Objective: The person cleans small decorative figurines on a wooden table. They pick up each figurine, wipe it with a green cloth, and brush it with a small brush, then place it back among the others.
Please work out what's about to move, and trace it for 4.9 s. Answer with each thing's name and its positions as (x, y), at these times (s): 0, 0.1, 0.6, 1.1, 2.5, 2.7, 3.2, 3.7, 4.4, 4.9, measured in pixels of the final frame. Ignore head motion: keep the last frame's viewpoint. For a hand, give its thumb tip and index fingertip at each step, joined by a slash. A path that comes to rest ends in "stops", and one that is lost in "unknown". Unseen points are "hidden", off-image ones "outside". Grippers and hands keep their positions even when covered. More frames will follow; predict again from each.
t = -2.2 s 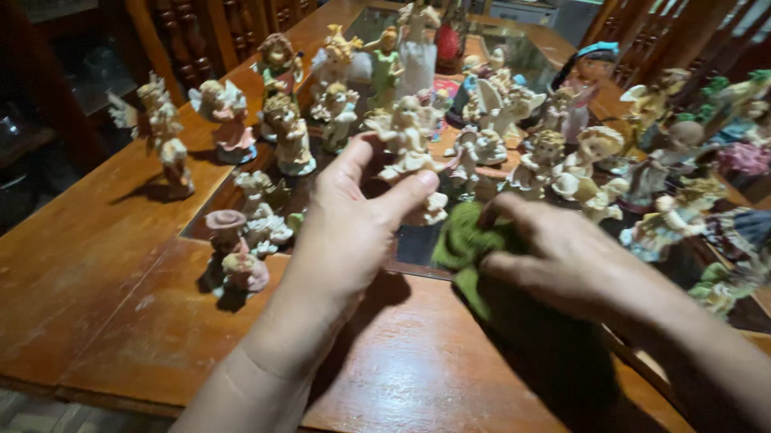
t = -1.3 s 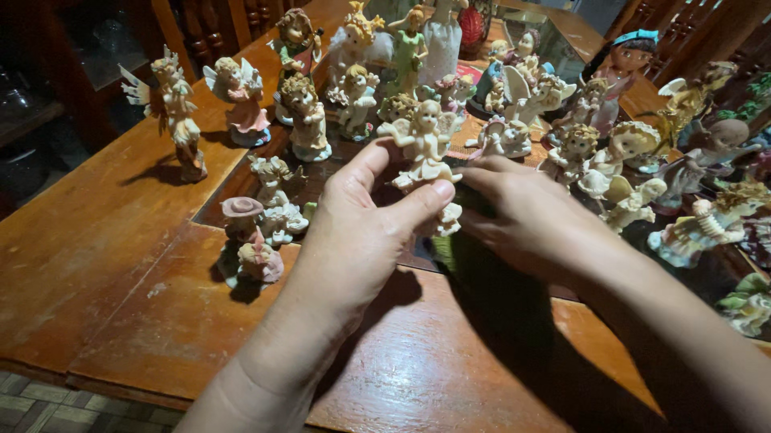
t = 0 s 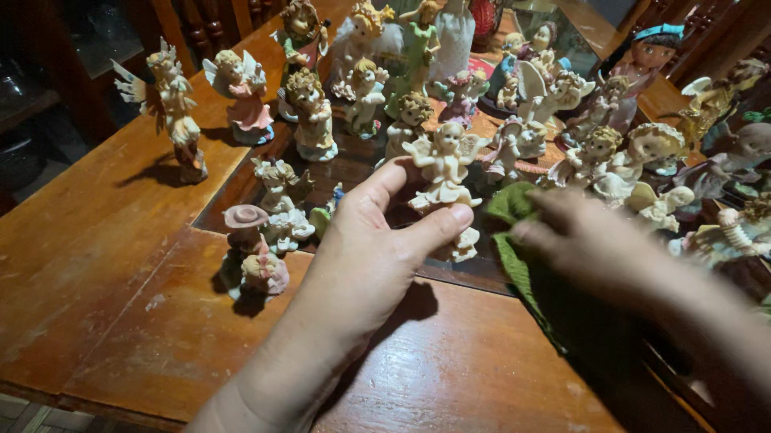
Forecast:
cream winged cherub figurine: (447, 183) (449, 179) (456, 184) (458, 188) (465, 186) (451, 181) (506, 173) (573, 199) (586, 214) (593, 218)
green cloth: (540, 265) (501, 245) (550, 283) (510, 312) (501, 276) (429, 325) (485, 354) (532, 363) stops
left hand: (466, 210)/(467, 179) (465, 207)/(468, 171) (471, 214)/(474, 177) (474, 217)/(474, 186) (479, 216)/(481, 183) (472, 205)/(471, 173) (512, 198)/(511, 160) (562, 228)/(563, 195) (568, 236)/(567, 181) (571, 241)/(567, 190)
right hand: (519, 232)/(530, 196) (497, 264)/(489, 220) (520, 238)/(526, 196) (511, 293)/(488, 227) (498, 268)/(504, 206) (507, 393)/(448, 311) (500, 336)/(476, 287) (603, 164)/(619, 133) (613, 169)/(612, 131) (612, 173)/(608, 132)

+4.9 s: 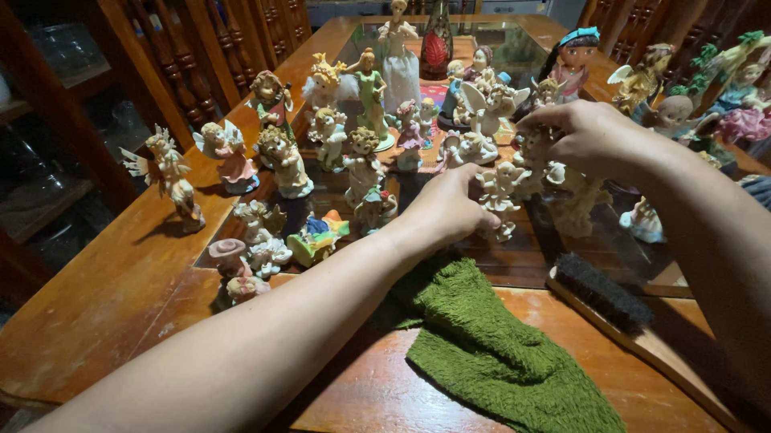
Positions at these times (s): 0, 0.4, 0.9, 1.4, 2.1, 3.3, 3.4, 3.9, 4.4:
cream winged cherub figurine: (504, 200) (488, 209) stops
green cloth: (494, 343) (494, 343) (423, 289) (405, 248) (405, 366) (346, 291) (360, 296) (362, 379) (292, 277)
small figurine with green cap and red flower: (377, 212) (377, 212) (377, 212) (362, 184) (449, 243) (446, 248) stops
multicolored orange, blue and green figurine: (318, 238) (318, 238) (318, 238) (318, 238) (318, 238) hidden hidden (437, 215) (396, 237)
left hand: (497, 223)/(490, 181) (465, 230)/(461, 184) (336, 177)/(341, 150) (350, 184)/(355, 162) (444, 237)/(449, 214) (321, 173)/(328, 151) (335, 173)/(344, 152) (416, 218)/(444, 194) (290, 190)/(276, 154)
right hand: (527, 159)/(520, 126) (539, 154)/(541, 108) (429, 292)/(404, 250) (404, 254)/(403, 221) (451, 400)/(393, 345) (333, 309)/(339, 257) (330, 283)/(346, 242) (347, 366)/(336, 328) (288, 298)/(297, 254)

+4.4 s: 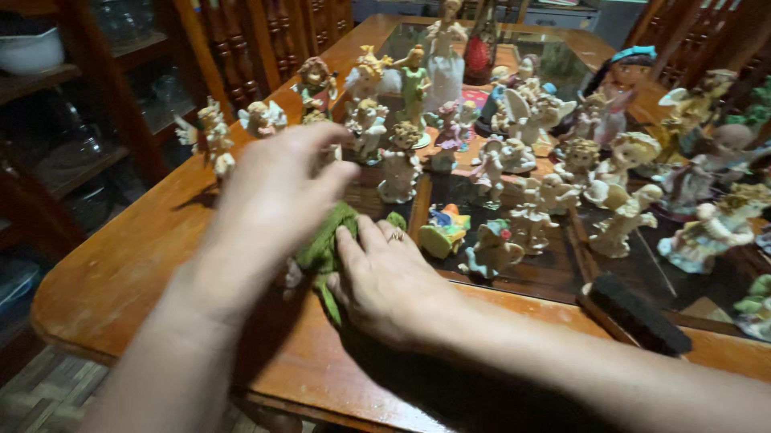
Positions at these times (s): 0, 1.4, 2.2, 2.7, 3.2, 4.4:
green cloth: (330, 259) (156, 264) (325, 319) (480, 364) (552, 374) (552, 374)
wooden brush with black bristles: (638, 319) (638, 319) (638, 319) (638, 319) hidden (600, 259)
white seated angel figurine: hidden (301, 156) (329, 173) (411, 219) (469, 256) (466, 266)
pink couple figurine with hat: (292, 277) (285, 211) (312, 228) hidden hidden (421, 245)
left hand: (352, 172)/(341, 136) (324, 130)/(313, 93) (339, 160)/(332, 125) (423, 208)/(424, 175) (487, 246)/(468, 208) (419, 236)/(418, 232)
right hand: (332, 277)/(344, 236) (194, 315)/(182, 293) (314, 307)/(313, 272) (540, 407)/(492, 371) (578, 311)/(567, 282) (618, 250)/(600, 238)

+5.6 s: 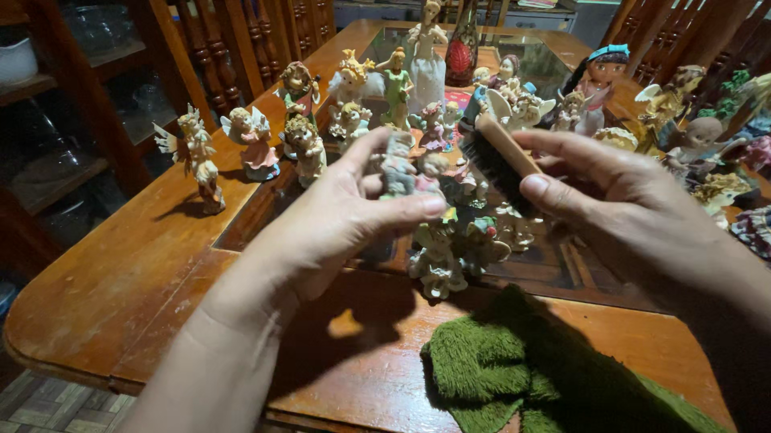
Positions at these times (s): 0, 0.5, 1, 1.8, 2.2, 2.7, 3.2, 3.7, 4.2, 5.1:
wooden brush with black bristles: (512, 162) (468, 218) (477, 210) (481, 200) (511, 172) (504, 151) (472, 132) (466, 143) (468, 149) (469, 153)
pink couple figurine with hat: (407, 178) (407, 200) (412, 194) (427, 220) (448, 222) (437, 178) (422, 159) (413, 151) (417, 150) (420, 154)
left hand: (435, 206)/(414, 139) (456, 251)/(444, 147) (454, 242)/(433, 160) (478, 247)/(480, 203) (474, 230)/(487, 196) (466, 193)/(476, 170) (441, 152)/(447, 146) (437, 169)/(444, 143) (444, 170)/(445, 139) (449, 174)/(449, 142)
right hand: (534, 186)/(507, 143) (489, 245)/(462, 187) (502, 247)/(470, 188) (511, 228)/(483, 178) (522, 201)/(523, 142) (513, 179)/(507, 122) (487, 151)/(479, 122) (480, 163)/(475, 134) (481, 168)/(475, 135) (485, 170)/(476, 136)

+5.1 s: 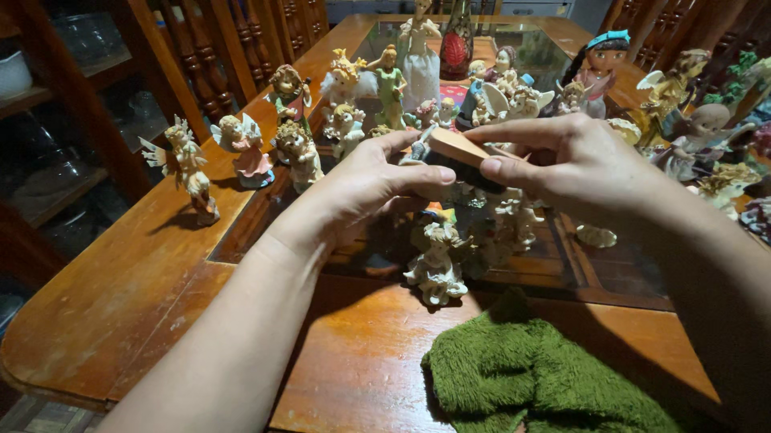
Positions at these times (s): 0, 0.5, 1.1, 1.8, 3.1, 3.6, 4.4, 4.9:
wooden brush with black bristles: (467, 155) (465, 153) (492, 167) (473, 146) (528, 119) (534, 146) (514, 128) (522, 133)
pink couple figurine with hat: (417, 159) (416, 153) (424, 153) (418, 161) (451, 164) (457, 158) (453, 152) (429, 158)
left hand: (447, 179)/(447, 144) (447, 175)/(448, 140) (456, 174)/(435, 129) (450, 166)/(451, 146) (438, 130)/(463, 139) (437, 123)/(472, 135) (430, 106)/(464, 121) (398, 114)/(441, 129)
right hand: (485, 172)/(475, 136) (488, 167)/(464, 135) (511, 198)/(498, 157) (488, 171)/(475, 133) (552, 150)/(542, 106) (572, 184)/(555, 143) (548, 169)/(536, 118) (539, 174)/(537, 122)

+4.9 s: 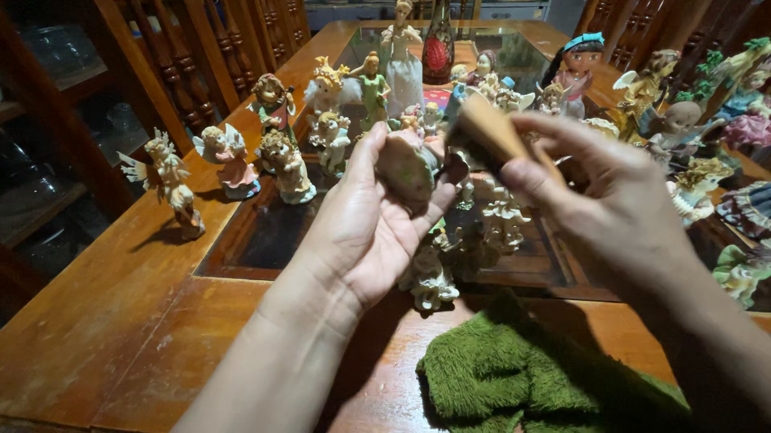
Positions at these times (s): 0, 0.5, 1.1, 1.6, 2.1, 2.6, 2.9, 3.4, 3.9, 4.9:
wooden brush with black bristles: (500, 138) (460, 173) (447, 169) (429, 147) (419, 135) (423, 150) (440, 143) (422, 157) (430, 142) (418, 151)
pink couple figurine with hat: (410, 166) (387, 166) (373, 179) (360, 188) (361, 189) (368, 188) (369, 190) (365, 195) (368, 195) (375, 195)
left hand: (377, 124)/(420, 137) (348, 138)/(396, 139) (336, 151)/(378, 151) (322, 160)/(354, 164) (325, 162)/(362, 162) (333, 161)/(367, 164) (340, 158)/(373, 166) (341, 163)/(370, 170) (349, 168)/(375, 173) (390, 182)/(388, 178)
right hand: (518, 178)/(514, 127) (490, 207)/(473, 147) (463, 204)/(450, 145) (456, 188)/(444, 133) (435, 156)/(421, 120) (449, 183)/(443, 147) (465, 163)/(457, 139) (449, 179)/(449, 150) (452, 173)/(447, 142) (445, 181)/(442, 149)

